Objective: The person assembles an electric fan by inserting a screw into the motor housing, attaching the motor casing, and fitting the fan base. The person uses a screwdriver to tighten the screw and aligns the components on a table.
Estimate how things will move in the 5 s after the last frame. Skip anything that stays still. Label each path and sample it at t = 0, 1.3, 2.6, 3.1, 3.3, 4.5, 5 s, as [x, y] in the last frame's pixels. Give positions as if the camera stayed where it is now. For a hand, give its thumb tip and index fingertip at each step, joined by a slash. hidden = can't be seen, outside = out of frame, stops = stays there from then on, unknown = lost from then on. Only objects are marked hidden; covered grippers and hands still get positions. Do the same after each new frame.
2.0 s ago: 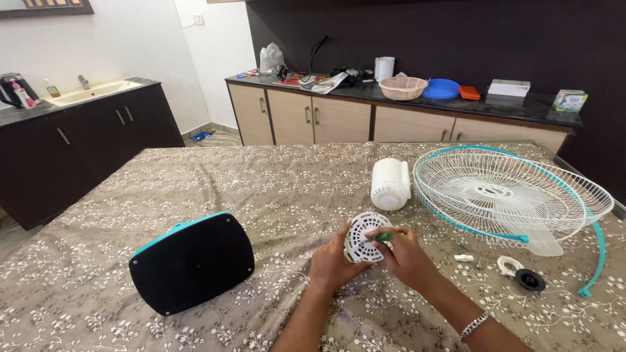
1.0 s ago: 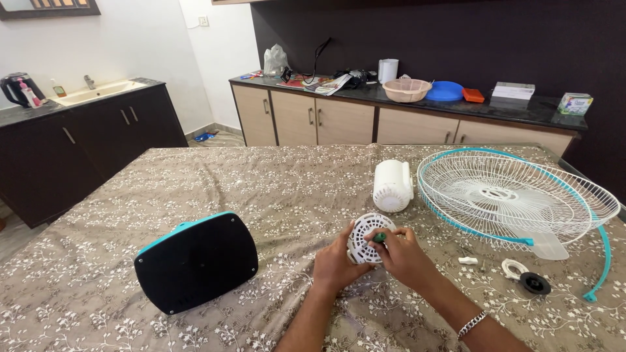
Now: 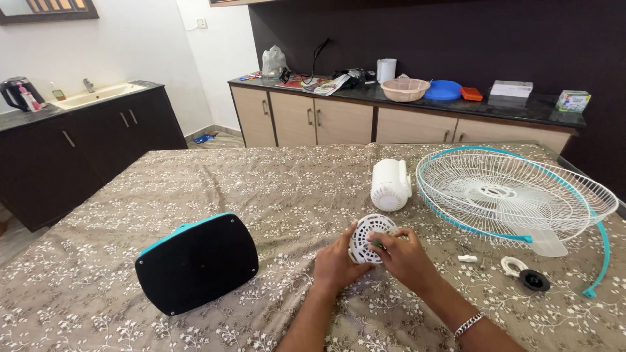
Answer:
right hand: [372, 253]/[372, 239] [373, 252]/[376, 237] [376, 252]/[367, 234] [369, 259]/[361, 245] [366, 264]/[360, 248] [370, 262]/[362, 251] [367, 268]/[356, 250]

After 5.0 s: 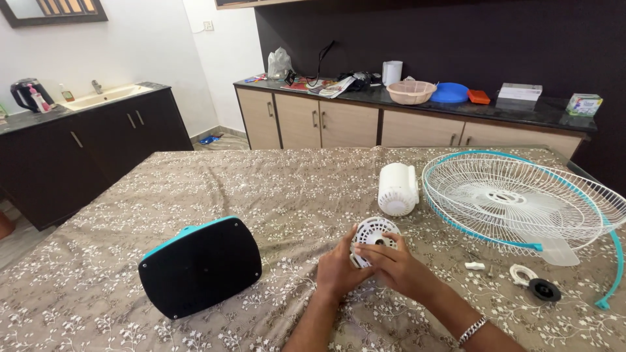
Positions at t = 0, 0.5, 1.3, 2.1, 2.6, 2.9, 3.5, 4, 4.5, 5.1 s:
green-handled screwdriver: hidden hidden hidden hidden hidden hidden hidden hidden [388, 239] [403, 244]
left hand: [377, 269]/[351, 229] [379, 273]/[354, 228] [378, 269]/[353, 229] [378, 269]/[353, 227] [378, 271]/[353, 227] [379, 271]/[352, 227] [378, 267]/[352, 226] [380, 271]/[354, 228] [384, 274]/[354, 228] [375, 278]/[371, 235]
right hand: [372, 273]/[361, 255] [372, 269]/[362, 249] [373, 271]/[359, 251] [372, 272]/[364, 255] [377, 260]/[369, 242] [374, 267]/[363, 254] [371, 267]/[365, 247] [368, 263]/[361, 244] [383, 246]/[386, 238] [398, 249]/[395, 245]

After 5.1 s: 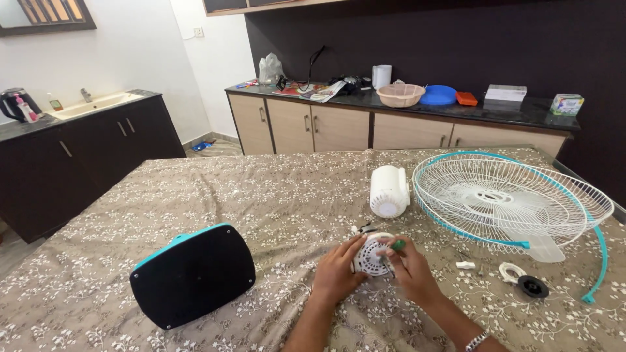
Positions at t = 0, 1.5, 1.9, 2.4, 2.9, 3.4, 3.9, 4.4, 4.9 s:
green-handled screwdriver: [394, 246] hidden hidden [437, 266] stops
fan motor with white vented front plate: [374, 253] [364, 252] [368, 253] [363, 252] [362, 253] [361, 251] [347, 243] [343, 241] [348, 241]
left hand: [368, 281]/[363, 238] [330, 264]/[323, 240] [335, 277]/[333, 247] [314, 254]/[322, 243] [344, 272]/[340, 237] [371, 275]/[370, 265] [345, 253]/[347, 246] [331, 245]/[332, 238] [313, 237]/[321, 239]
right hand: [390, 251]/[387, 248] [411, 266]/[417, 263] [407, 272]/[409, 260] [391, 284]/[388, 262] [394, 285]/[394, 273] [395, 288]/[392, 276] [395, 291]/[393, 281] [395, 290]/[394, 281] [396, 287]/[396, 273]

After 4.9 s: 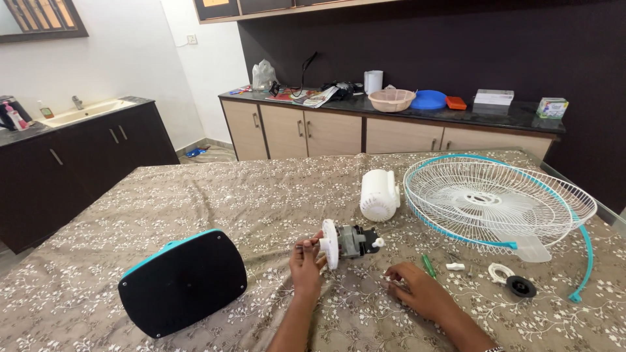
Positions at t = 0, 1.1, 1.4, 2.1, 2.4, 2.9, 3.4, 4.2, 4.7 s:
fan motor with white vented front plate: [342, 243] [350, 249] [352, 251] [354, 253] [354, 255] [349, 257] [348, 257] [355, 259] [355, 259]
white cylindrical motor casing: [379, 196] [379, 196] [379, 196] [379, 196] [379, 196] [377, 194] [360, 194] [345, 188] [349, 196]
left hand: [307, 240]/[315, 243] [351, 260]/[353, 258] [357, 271]/[348, 255] [362, 271]/[336, 234] [359, 269]/[335, 237] [353, 271]/[331, 241] [352, 274]/[331, 241] [332, 223]/[327, 199] [356, 208]/[338, 174]
right hand: [390, 289]/[390, 275] [388, 289]/[388, 278] [388, 289]/[390, 280] [393, 272]/[393, 259] [389, 231]/[404, 219] [372, 210]/[402, 175] [369, 215]/[392, 177] [371, 234]/[376, 209] [392, 274]/[395, 260]

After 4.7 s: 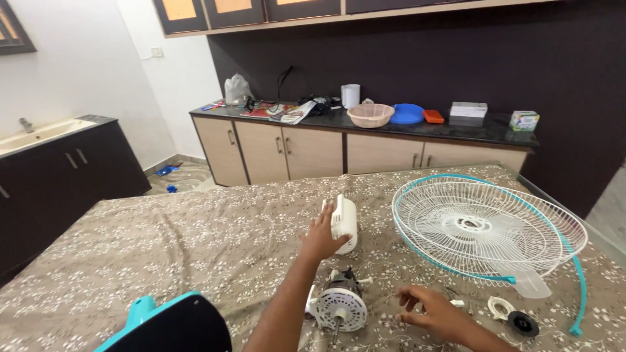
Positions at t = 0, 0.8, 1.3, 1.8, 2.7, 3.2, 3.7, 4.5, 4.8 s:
fan motor with white vented front plate: [340, 305] [340, 305] [340, 305] [340, 305] [340, 305] [351, 302] [356, 302] [360, 305] [364, 304]
white cylindrical motor casing: [343, 225] [399, 234] [434, 270] [415, 281] [419, 300] [429, 282] [428, 298] [442, 290] [441, 288]
left hand: [351, 238]/[330, 200] [390, 249]/[382, 245] [365, 282]/[348, 268] [392, 323]/[369, 268] [392, 292]/[385, 270] [330, 299]/[321, 327] [354, 293]/[318, 284] [345, 295]/[344, 297] [342, 287]/[340, 292]
right hand: [397, 318]/[397, 297] [424, 294]/[438, 257] [473, 291]/[445, 279] [461, 289]/[429, 285] [459, 299]/[450, 269] [469, 285]/[465, 272] [466, 288]/[458, 275] [479, 285]/[484, 279] [475, 283]/[482, 280]

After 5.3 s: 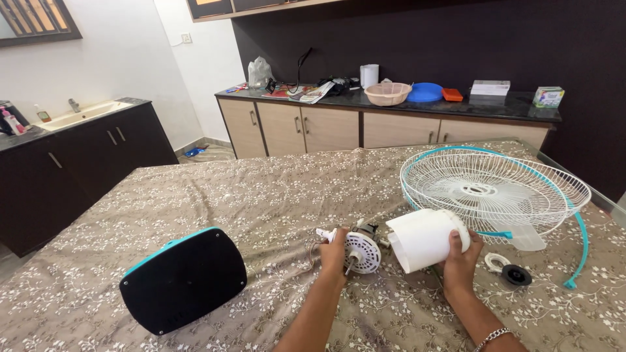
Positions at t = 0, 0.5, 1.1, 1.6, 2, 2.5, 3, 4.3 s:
fan motor with white vented front plate: [360, 250] [347, 245] [338, 249] [350, 266] [355, 270] [357, 271] [352, 275] [348, 277]
white cylindrical motor casing: [426, 240] [430, 238] [399, 229] [380, 245] [380, 248] [382, 252] [378, 254] [377, 255]
left hand: [346, 230]/[342, 240] [321, 235]/[338, 239] [311, 238]/[328, 236] [334, 241]/[343, 243] [341, 245]/[343, 245] [342, 240]/[341, 236] [334, 234]/[347, 241] [328, 241]/[345, 249]
right hand: [454, 233]/[467, 230] [466, 233]/[470, 231] [425, 219]/[430, 218] [407, 234]/[414, 228] [407, 235]/[407, 232] [407, 237]/[411, 231] [406, 238]/[405, 227] [405, 237]/[401, 225]

